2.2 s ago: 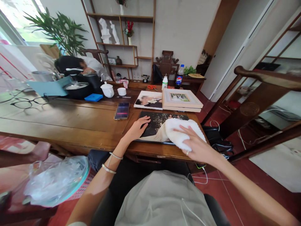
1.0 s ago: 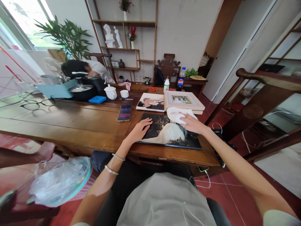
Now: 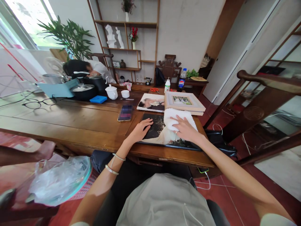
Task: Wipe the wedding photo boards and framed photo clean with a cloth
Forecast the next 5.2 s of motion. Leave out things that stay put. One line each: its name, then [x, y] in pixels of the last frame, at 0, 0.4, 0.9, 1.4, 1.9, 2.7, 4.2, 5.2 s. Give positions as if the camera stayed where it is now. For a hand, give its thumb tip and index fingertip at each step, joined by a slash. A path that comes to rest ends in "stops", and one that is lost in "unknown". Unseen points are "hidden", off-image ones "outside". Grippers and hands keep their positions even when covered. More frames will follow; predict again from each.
white folded cloth: [179, 121] [176, 133] [174, 127] [172, 122] [168, 138] [163, 142] [173, 137] [176, 118]
right hand: [177, 132]/[171, 130] [174, 149]/[168, 146] [169, 140]/[164, 136] [167, 132]/[163, 129] [159, 153]/[157, 147] [150, 158]/[149, 151] [172, 155]/[164, 151] [172, 126]/[169, 125]

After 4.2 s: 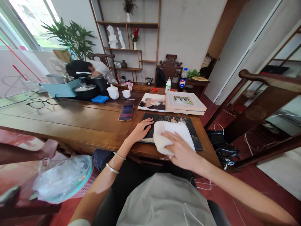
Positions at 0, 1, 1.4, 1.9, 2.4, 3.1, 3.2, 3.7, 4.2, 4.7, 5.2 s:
white folded cloth: [173, 137] [177, 117] [173, 142] [182, 122] [180, 126] [188, 144] [188, 144] [187, 120] [191, 141] [185, 121] [176, 121]
right hand: [173, 155]/[164, 151] [172, 126]/[170, 125] [174, 161]/[166, 159] [177, 130]/[175, 130] [180, 136]/[177, 136] [192, 162]/[189, 166] [192, 161]/[188, 165] [184, 128]/[183, 128] [198, 157]/[192, 160] [180, 128]/[177, 127] [173, 131]/[169, 130]

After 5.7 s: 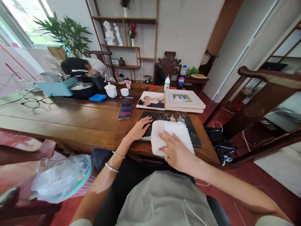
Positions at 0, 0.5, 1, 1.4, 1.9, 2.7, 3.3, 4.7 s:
white folded cloth: [171, 138] [173, 120] [170, 119] [168, 133] [168, 125] [157, 114] [183, 116] [187, 140]
right hand: [167, 154]/[161, 150] [167, 131]/[162, 128] [167, 129]/[161, 126] [162, 149]/[157, 145] [157, 135]/[153, 131] [151, 115]/[147, 115] [186, 125]/[180, 122] [194, 157]/[184, 155]

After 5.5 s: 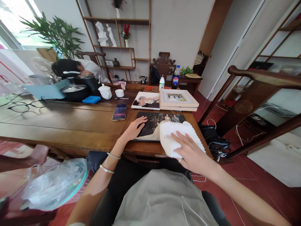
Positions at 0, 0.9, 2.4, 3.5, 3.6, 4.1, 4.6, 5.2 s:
white folded cloth: [180, 139] [176, 137] [167, 120] [157, 137] [158, 132] [152, 114] [168, 112] [179, 118]
right hand: [181, 155]/[173, 152] [174, 153]/[168, 148] [161, 130]/[158, 129] [146, 151]/[144, 146] [150, 145]/[148, 142] [146, 115]/[142, 115] [169, 117]/[165, 116] [179, 129]/[173, 127]

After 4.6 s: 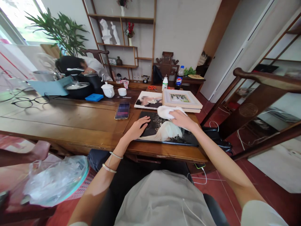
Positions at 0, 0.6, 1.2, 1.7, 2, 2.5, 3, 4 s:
white folded cloth: [171, 113] [183, 119] [182, 117] [184, 140] [181, 124] [180, 131] [174, 116] [169, 118]
right hand: [173, 118]/[168, 117] [182, 130]/[176, 128] [179, 124]/[176, 123] [184, 156]/[176, 155] [181, 134]/[175, 133] [178, 145]/[171, 142] [170, 125]/[166, 124] [163, 128]/[160, 126]

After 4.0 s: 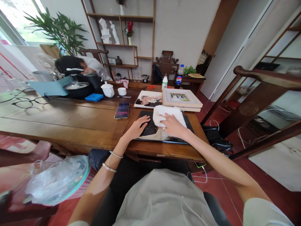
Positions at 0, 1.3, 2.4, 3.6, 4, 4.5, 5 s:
white folded cloth: [169, 117] [165, 123] [188, 112] [183, 114] [186, 139] [178, 113] [173, 129]
right hand: [163, 128]/[160, 126] [157, 132]/[154, 128] [195, 124]/[187, 126] [181, 122]/[179, 121] [188, 154]/[180, 153] [175, 122]/[172, 120] [173, 142]/[165, 140]

